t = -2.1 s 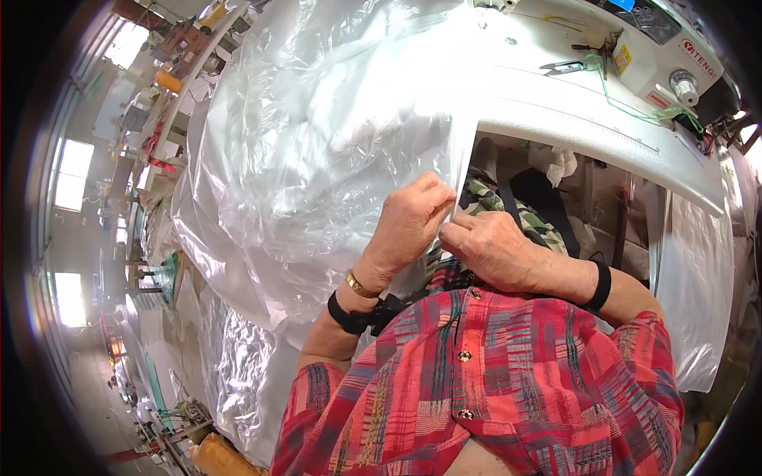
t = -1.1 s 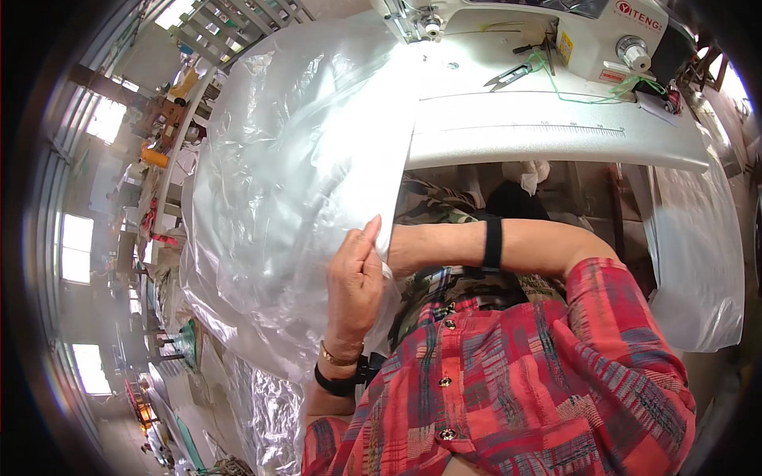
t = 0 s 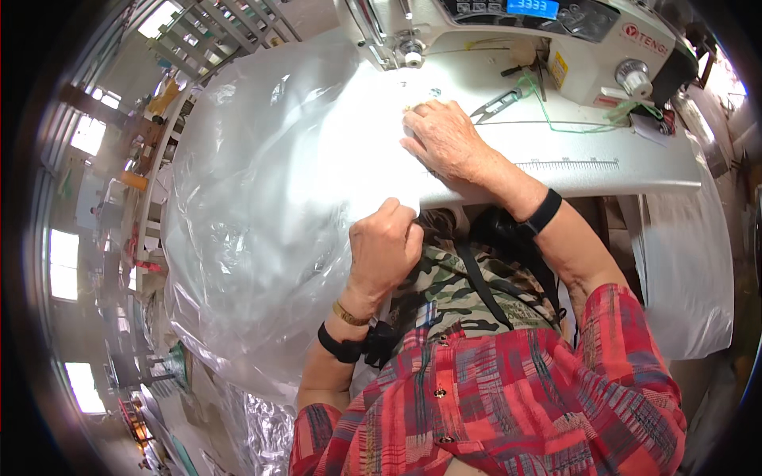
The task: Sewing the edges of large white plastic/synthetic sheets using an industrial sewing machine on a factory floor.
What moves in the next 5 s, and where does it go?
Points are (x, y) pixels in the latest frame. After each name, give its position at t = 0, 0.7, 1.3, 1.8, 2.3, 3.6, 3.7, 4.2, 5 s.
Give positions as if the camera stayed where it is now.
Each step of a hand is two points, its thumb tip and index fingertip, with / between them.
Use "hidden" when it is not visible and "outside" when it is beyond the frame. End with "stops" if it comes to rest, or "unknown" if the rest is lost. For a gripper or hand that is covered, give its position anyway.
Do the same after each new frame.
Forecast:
large translucent plastic bag: (286, 214) (267, 210) (268, 231) (265, 233) (264, 237) (270, 234) (270, 235) (280, 232) (269, 208)
left hand: (410, 222)/(411, 219) (410, 135)/(407, 129) (319, 155)/(304, 144) (317, 155)/(303, 145) (316, 156)/(305, 144) (408, 203)/(401, 218) (407, 206)/(401, 217) (408, 236)/(403, 203) (399, 168)/(400, 161)
right hand: (406, 142)/(412, 128) (422, 128)/(414, 120) (419, 216)/(409, 217) (384, 229)/(388, 248) (378, 241)/(384, 251) (398, 287)/(409, 284) (398, 287)/(409, 282) (406, 144)/(413, 131) (408, 135)/(412, 126)

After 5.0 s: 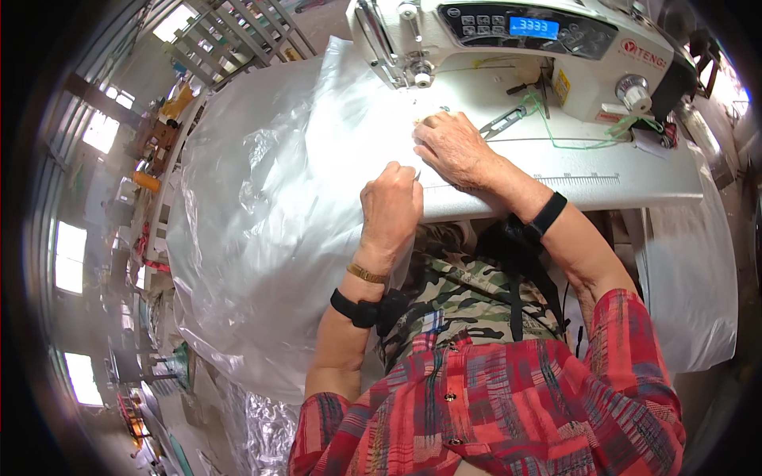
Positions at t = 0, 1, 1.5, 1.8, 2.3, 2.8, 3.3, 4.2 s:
large translucent plastic bag: (286, 214) (271, 221) (272, 221) (264, 225) (265, 228) (267, 231) (266, 241) (271, 280)
black thread snips with green string: (502, 123) (492, 127) (446, 136) (419, 139) (408, 135) (397, 113) (476, 107) (471, 139)
left hand: (410, 181)/(411, 174) (397, 123)/(396, 124) (368, 124)/(371, 115) (368, 135)/(370, 124) (373, 135)/(373, 125) (373, 133)/(373, 123) (380, 130)/(381, 125) (323, 375)/(299, 383)
right hand: (419, 150)/(423, 141) (511, 124)/(502, 115) (469, 139)/(469, 135) (429, 149)/(443, 143) (416, 133)/(431, 131) (409, 122)/(428, 115) (486, 114)/(498, 104) (393, 127)/(393, 119)

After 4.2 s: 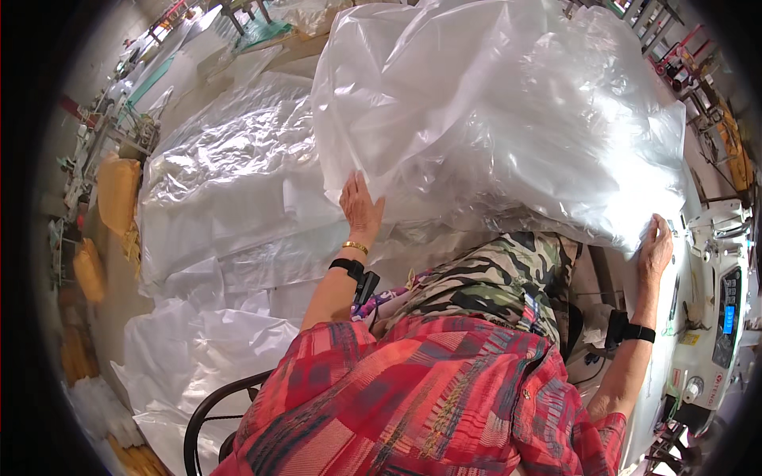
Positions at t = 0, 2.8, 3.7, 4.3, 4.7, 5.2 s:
white woven plastic sheet: (202, 363) (399, 151) (463, 146) (462, 170) (480, 178) (470, 165)
left hand: (381, 193)/(360, 169) outside outside (632, 174)/(657, 164) (645, 207)/(644, 199) (636, 238)/(646, 243)
right hand: (654, 220)/(656, 216) (543, 177)/(531, 192) (590, 231)/(586, 211) (612, 267)/(606, 252) (613, 276)/(603, 272) (606, 298)/(634, 276)

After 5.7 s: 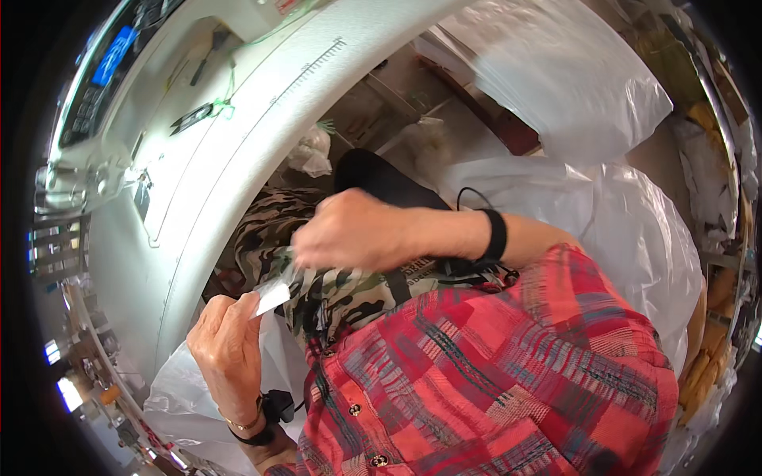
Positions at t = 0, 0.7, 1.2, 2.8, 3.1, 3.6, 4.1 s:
white woven plastic sheet: (190, 393) (200, 375) (198, 391) (201, 410) (210, 405) (214, 409) (203, 425)
white woven plastic sheet: (595, 214) (560, 211) (493, 165) (337, 192) (372, 188) (417, 195) (432, 175)
left hand: (259, 313)/(249, 297) (282, 281)/(274, 268) (296, 306)/(281, 293) (241, 242)/(284, 237) (324, 255)/(332, 258) (355, 309)/(344, 314) (344, 330)/(324, 338)
right hand: (309, 264)/(309, 253) (528, 170)/(533, 174) (514, 136)/(523, 164) (267, 272)/(291, 280) (335, 338)/(340, 311) (453, 144)/(456, 116) (529, 116)/(526, 118)

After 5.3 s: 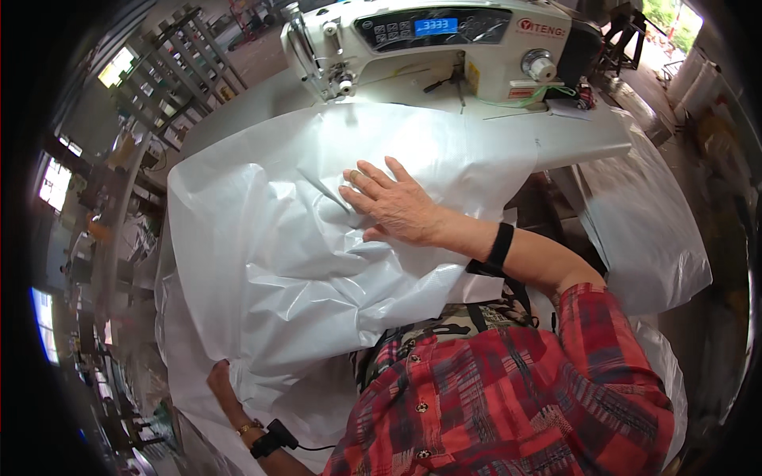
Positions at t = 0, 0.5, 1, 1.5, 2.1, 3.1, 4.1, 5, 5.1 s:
white woven plastic sheet: (208, 411) (187, 436) (227, 305) (238, 311) (238, 325) (218, 351) (229, 338) (251, 324) (249, 327)
white woven plastic sheet: (327, 226) (272, 271) (244, 188) (250, 211) (246, 224) (262, 214) (246, 225) hidden hidden
left hand: (221, 367)/(226, 365) (155, 446)/(153, 440) (387, 134)/(365, 136) (354, 163)/(347, 170) (354, 175)/(354, 176) (418, 237)/(420, 228) (374, 199)/(359, 193) (261, 216)/(254, 171) (269, 208)/(262, 163)
right hand: (365, 235)/(343, 188) (280, 242)/(265, 204) (349, 216)/(341, 204) (372, 165)/(371, 148) (386, 155)/(398, 143) (379, 166)/(372, 165) (389, 200)/(386, 196) (426, 152)/(422, 154) (418, 153)/(414, 154)

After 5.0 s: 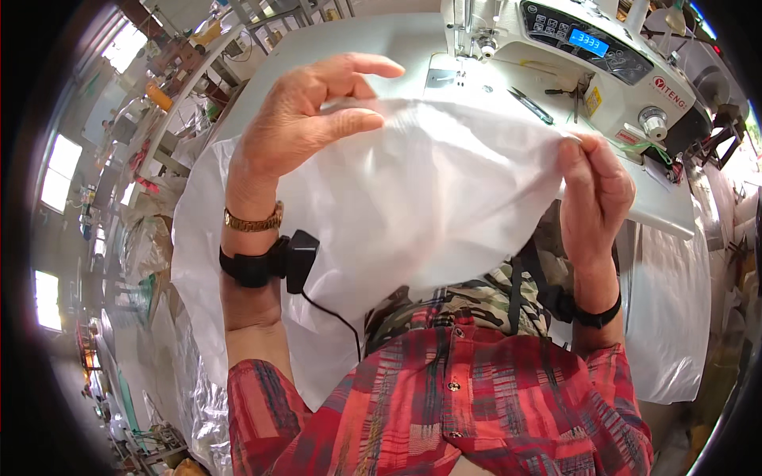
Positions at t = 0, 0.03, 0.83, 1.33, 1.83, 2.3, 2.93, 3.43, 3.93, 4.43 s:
white woven plastic sheet: (327, 226) (326, 228) (374, 200) (364, 194) (390, 194) (387, 198) (398, 198) (404, 197) (369, 212) (270, 224)
white woven plastic sheet: hidden hidden (510, 177) (510, 177) (510, 177) (510, 177) (517, 139) (523, 139) (513, 216) (490, 211)
left hand: (383, 125)/(392, 80) (400, 121)/(407, 76) (460, 72)/(424, 67) (434, 49)/(419, 58) (414, 37)/(398, 51) (411, 39)/(398, 57) (394, 35)/(381, 52) (390, 35)/(371, 52) (445, 100)/(430, 92) (468, 72)/(454, 70)
right hand: (562, 148)/(555, 148) (557, 146)/(551, 144) (438, 240)/(427, 224) (410, 193)/(401, 161) (449, 215)/(465, 219) (449, 168)/(436, 149) (473, 153)/(453, 159) (474, 171)/(470, 180) (483, 148)/(483, 152) (505, 193)/(513, 202)

